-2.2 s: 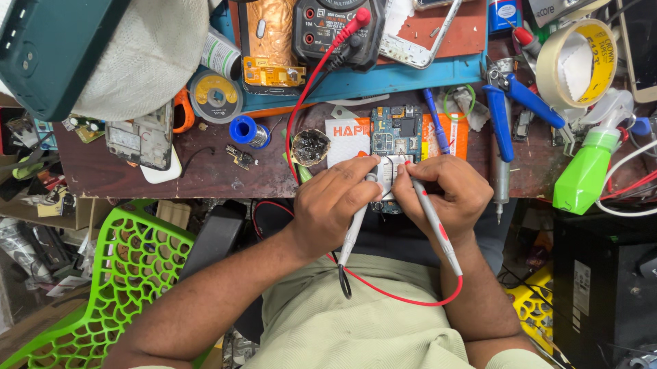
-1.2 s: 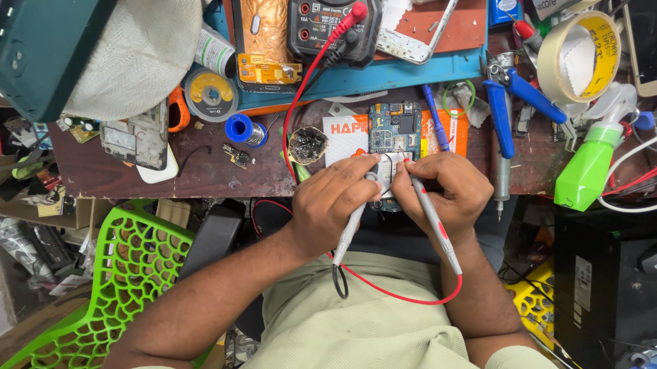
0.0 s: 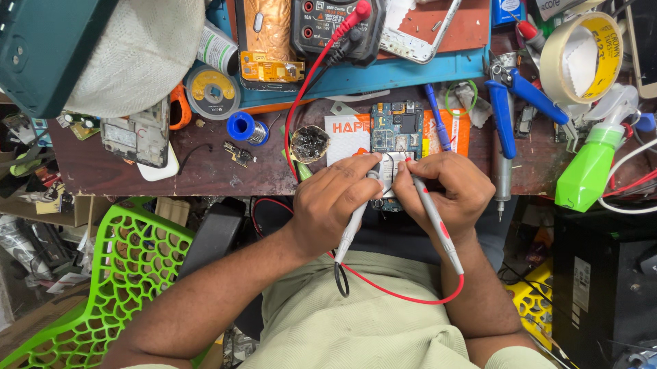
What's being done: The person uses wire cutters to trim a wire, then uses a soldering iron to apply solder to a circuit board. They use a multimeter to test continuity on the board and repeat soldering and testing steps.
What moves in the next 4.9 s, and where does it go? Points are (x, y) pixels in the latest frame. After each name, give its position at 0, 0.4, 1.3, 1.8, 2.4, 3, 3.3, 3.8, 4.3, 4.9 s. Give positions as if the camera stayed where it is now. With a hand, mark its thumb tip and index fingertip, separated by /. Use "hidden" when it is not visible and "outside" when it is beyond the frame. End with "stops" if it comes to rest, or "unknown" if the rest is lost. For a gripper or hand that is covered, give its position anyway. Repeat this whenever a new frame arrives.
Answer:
grey multimeter probe with black lead: (355, 220) (355, 221) (354, 223) (355, 223) (355, 222) (321, 282) (303, 287) (339, 296) (347, 263) hidden
grey multimeter probe with red lead: (434, 218) (434, 219) (436, 221) (435, 220) (435, 220) outside outside outside (280, 252) hidden
short red wire: hidden hidden hidden hidden hidden hidden (434, 167) (434, 167) (430, 157) (442, 212)
left hand: (379, 192)/(373, 179) (380, 192)/(374, 179) (372, 190)/(372, 181) (372, 189)/(372, 180) (373, 190)/(371, 181) (359, 257)/(353, 244) (342, 277)/(335, 248) (394, 353)/(390, 324) (308, 267)/(310, 260) (384, 262)/(367, 237)
right hand: (402, 163)/(415, 168) (403, 163)/(416, 168) (401, 164)/(417, 169) (402, 164)/(417, 169) (404, 166)/(417, 170) outside/(421, 339) outside (354, 312)/(328, 264) (432, 161)/(436, 156) (460, 201)/(447, 203)

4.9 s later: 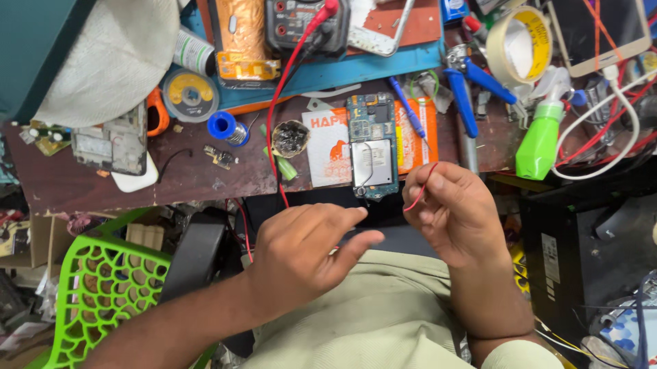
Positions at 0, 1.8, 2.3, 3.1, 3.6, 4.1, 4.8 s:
short red wire: (422, 189) (366, 211) (347, 188) (372, 213) (371, 219) (361, 212) (343, 200)
blue-handled wire cutters: (467, 80) (467, 80) (467, 80) (467, 80) (467, 80) (458, 78) (404, 180)
left hand: (376, 238)/(357, 216) (354, 213)/(354, 209) (342, 202)/(351, 192) (359, 213)/(360, 208) (362, 213)/(358, 211) (352, 193)/(349, 186) (346, 203)/(338, 191)
right hand: (437, 179)/(425, 183) outside outside outside outside (445, 90)/(469, 71) (424, 192)/(398, 158)

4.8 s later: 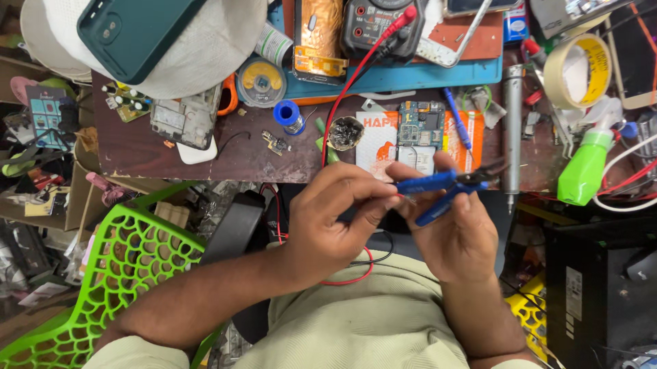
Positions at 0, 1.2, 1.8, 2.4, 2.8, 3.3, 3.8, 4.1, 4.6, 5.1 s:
short red wire: (396, 195) (394, 228) (382, 204) (380, 223) (372, 238) (360, 219) (377, 237) (406, 214) (406, 217) (401, 217)
blue-handled wire cutters: (447, 189) (411, 224) (408, 211) (399, 229) (397, 231) (463, 220) (444, 242) (476, 233) (466, 228) (462, 232)
left hand: (392, 201)/(387, 188) (384, 227)/(383, 219) (382, 204)/(383, 189) (401, 254)/(358, 223) (403, 253)/(344, 237) (386, 198)/(338, 216) (373, 232)/(373, 225) (402, 231)/(404, 204) (395, 228)/(403, 210) (394, 226)/(396, 200)
right hand: (466, 202)/(442, 167) (393, 232)/(410, 206) (394, 220)/(397, 193) (386, 240)/(395, 203) (384, 246)/(391, 206) (443, 237)/(462, 206) (389, 248)/(439, 225) (418, 225)/(476, 216) (413, 220)/(460, 208) (412, 218)/(455, 210)

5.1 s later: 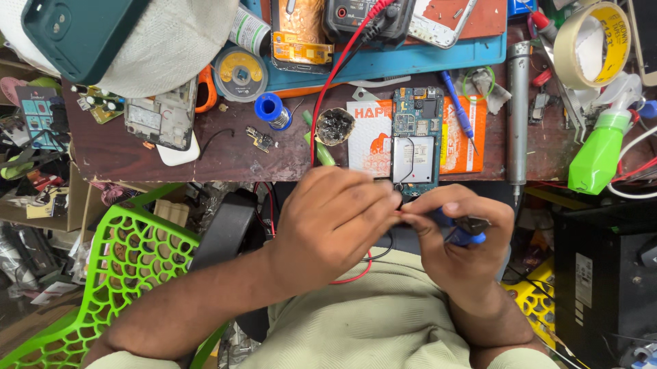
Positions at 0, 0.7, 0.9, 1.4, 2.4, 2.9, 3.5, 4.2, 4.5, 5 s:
short red wire: (398, 213) (389, 214) (392, 210) (395, 206) hidden hidden (343, 136) (337, 136) (338, 119) (341, 133)
blue-handled wire cutters: (464, 228) (449, 223) (448, 224) (449, 210) (512, 97) stops
dark grey soldering iron: hidden hidden hidden hidden hidden outside (542, 154) (474, 184) (431, 180) (416, 178)
left hand: (391, 224)/(391, 196) (371, 222)/(379, 206) (387, 219)/(387, 200) (379, 218)/(390, 203) (345, 179)/(362, 152) (338, 173)/(354, 152) (336, 143)/(330, 135) (319, 152)/(333, 127) (332, 131)/(328, 125) (334, 142)/(329, 137)
right hand: (411, 212)/(456, 203) (404, 209)/(439, 199) (409, 207)/(441, 199) (411, 200)/(442, 186) unknown

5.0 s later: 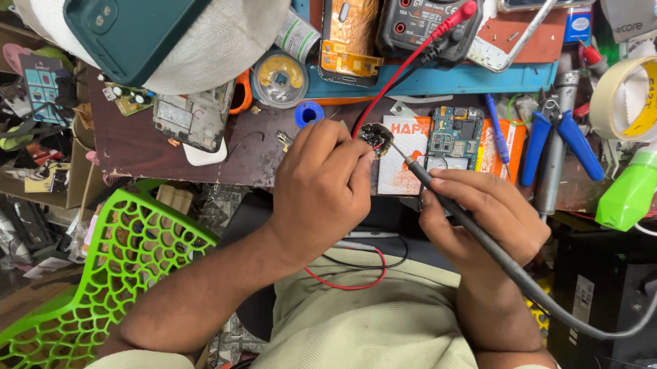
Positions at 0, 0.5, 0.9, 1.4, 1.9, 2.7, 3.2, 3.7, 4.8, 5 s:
short red wire: (376, 149) (374, 147) (376, 146) (376, 146) (376, 146) (380, 152) (398, 172) (315, 130) (384, 247) (383, 240)
dark grey soldering iron: (450, 203) (440, 196) (438, 199) (437, 200) (436, 201) (472, 207) (582, 199) (467, 191) (496, 205) (485, 206)
blue spool of solder: (310, 116) (310, 116) (310, 116) (310, 116) (310, 116) (310, 116) (310, 116) (310, 116) (365, 204) (361, 198)
left hand: (367, 156)/(364, 152) (372, 154)/(366, 152) (370, 153)/(365, 153) (369, 152)/(363, 153) (369, 152)/(363, 154) (369, 161)/(368, 158) (382, 167)/(379, 167) (303, 129)/(296, 128) (359, 216)/(379, 225) (358, 213)/(373, 220)
right hand: (430, 185)/(440, 175) (423, 179)/(429, 169) (418, 180)/(424, 174) (416, 180)/(424, 173) (416, 183)/(421, 173) (462, 188)/(475, 188) (597, 196)/(571, 202) (457, 196)/(468, 182) (502, 204)/(488, 196) (493, 207)/(481, 198)

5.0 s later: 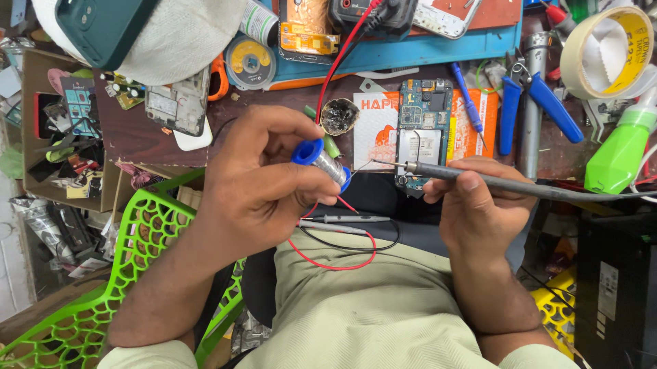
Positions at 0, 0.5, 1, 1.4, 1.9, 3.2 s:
short red wire: (346, 205) (345, 200) (330, 178) (301, 114) (343, 141) (409, 146)
dark grey soldering iron: (464, 176) (463, 177) (473, 174) (519, 159) (543, 152) (471, 199)
blue spool of solder: (322, 165) (321, 161) (303, 144) (264, 91) (279, 100) (279, 100)
left hand: (324, 182)/(331, 183) (322, 180)/(330, 180) (314, 162)/(309, 157) (290, 113)/(285, 111) (333, 143)/(322, 132) (404, 157)/(397, 155)
right hand: (470, 176)/(461, 169) (467, 177)/(456, 169) (477, 173)/(466, 165) (530, 158)/(519, 151) (531, 150)/(548, 148) (452, 187)/(478, 189)

